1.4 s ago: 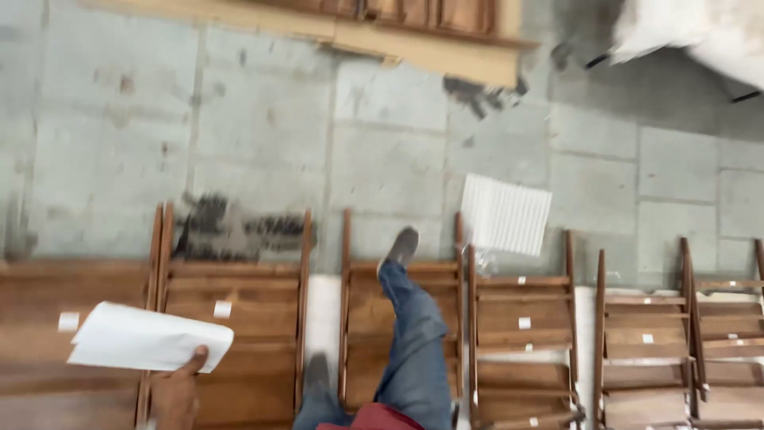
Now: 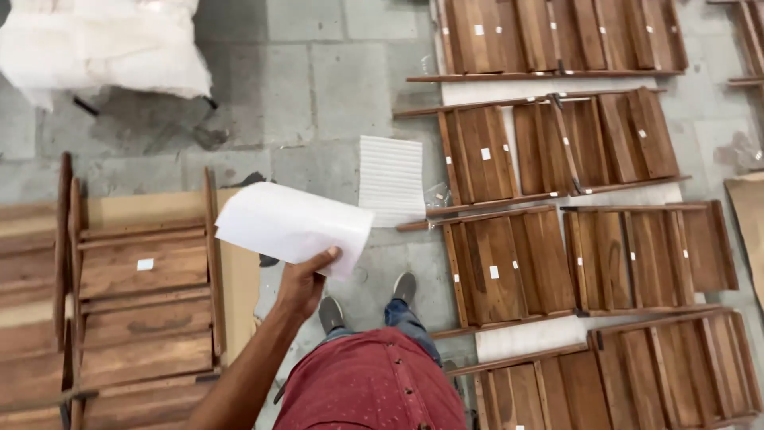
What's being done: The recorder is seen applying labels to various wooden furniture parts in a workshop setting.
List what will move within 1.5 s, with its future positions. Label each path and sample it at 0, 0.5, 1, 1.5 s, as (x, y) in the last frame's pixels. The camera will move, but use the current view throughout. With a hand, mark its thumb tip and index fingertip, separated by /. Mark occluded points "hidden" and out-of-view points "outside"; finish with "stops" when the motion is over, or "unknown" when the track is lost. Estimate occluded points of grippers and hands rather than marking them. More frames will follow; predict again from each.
white label sheet: (294, 227) (388, 214) (446, 188) (471, 255)
left hand: (331, 252)/(326, 234) (424, 248)/(414, 226) (457, 237)/(457, 230) (437, 271)/(445, 271)

